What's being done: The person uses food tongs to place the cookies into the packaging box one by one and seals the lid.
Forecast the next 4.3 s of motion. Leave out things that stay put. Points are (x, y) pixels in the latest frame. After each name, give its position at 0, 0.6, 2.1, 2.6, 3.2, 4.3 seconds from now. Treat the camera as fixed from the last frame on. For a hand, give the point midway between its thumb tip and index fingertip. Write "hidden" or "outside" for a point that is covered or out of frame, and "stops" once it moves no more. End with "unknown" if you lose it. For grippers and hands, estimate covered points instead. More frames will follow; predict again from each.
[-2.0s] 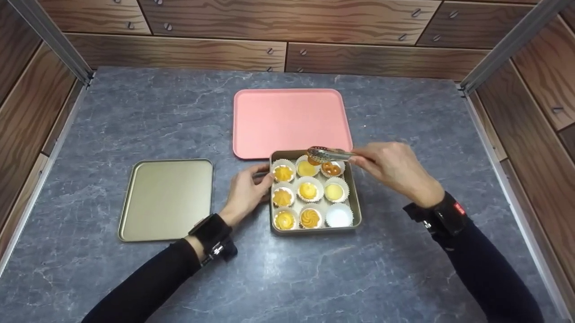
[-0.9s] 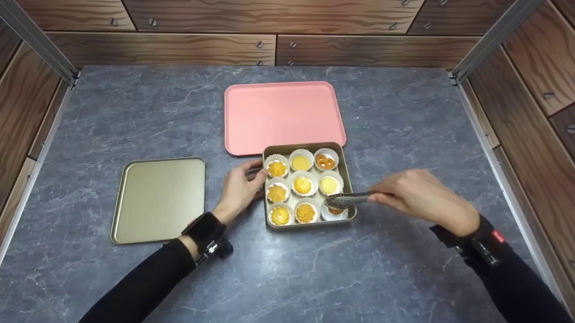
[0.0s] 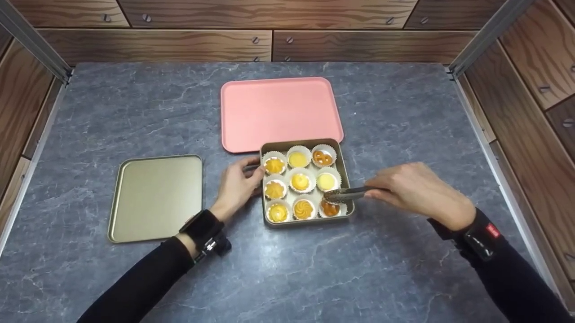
metal food tongs: (358, 193) (360, 194) (392, 143) (390, 148) stops
left hand: (272, 168) (273, 168) (272, 168) (273, 168) (272, 168) (181, 168)
right hand: (374, 200) (373, 200) (398, 150) (399, 165) (399, 166) (395, 162)

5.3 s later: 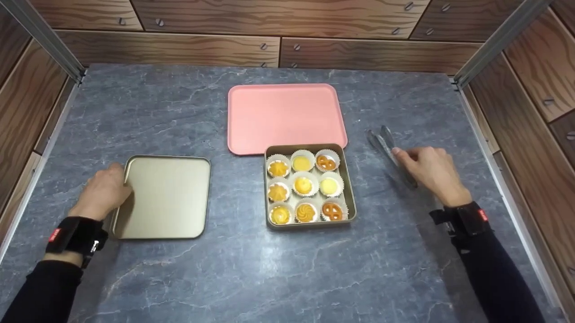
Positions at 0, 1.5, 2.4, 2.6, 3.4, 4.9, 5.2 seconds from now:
square gold tin lid: (163, 197) (228, 108) (314, 150) (316, 155) (314, 169) (311, 180) (311, 182)
left hand: (138, 188) (204, 134) (285, 158) (287, 166) (274, 163) (278, 176) (278, 177)
right hand: (403, 157) (381, 157) (354, 151) (362, 146) (356, 166) (355, 174) (354, 175)

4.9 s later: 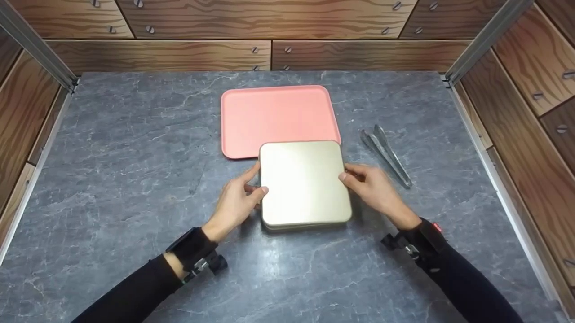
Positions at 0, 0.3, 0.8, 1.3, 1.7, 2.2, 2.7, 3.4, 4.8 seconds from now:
left hand: (272, 179) (272, 179) (272, 183) (271, 182) (274, 161) (278, 152) (279, 152) (285, 154) (280, 155)
right hand: (349, 174) (349, 175) (348, 175) (348, 175) (340, 159) (339, 156) (336, 151) (336, 151) (325, 158)

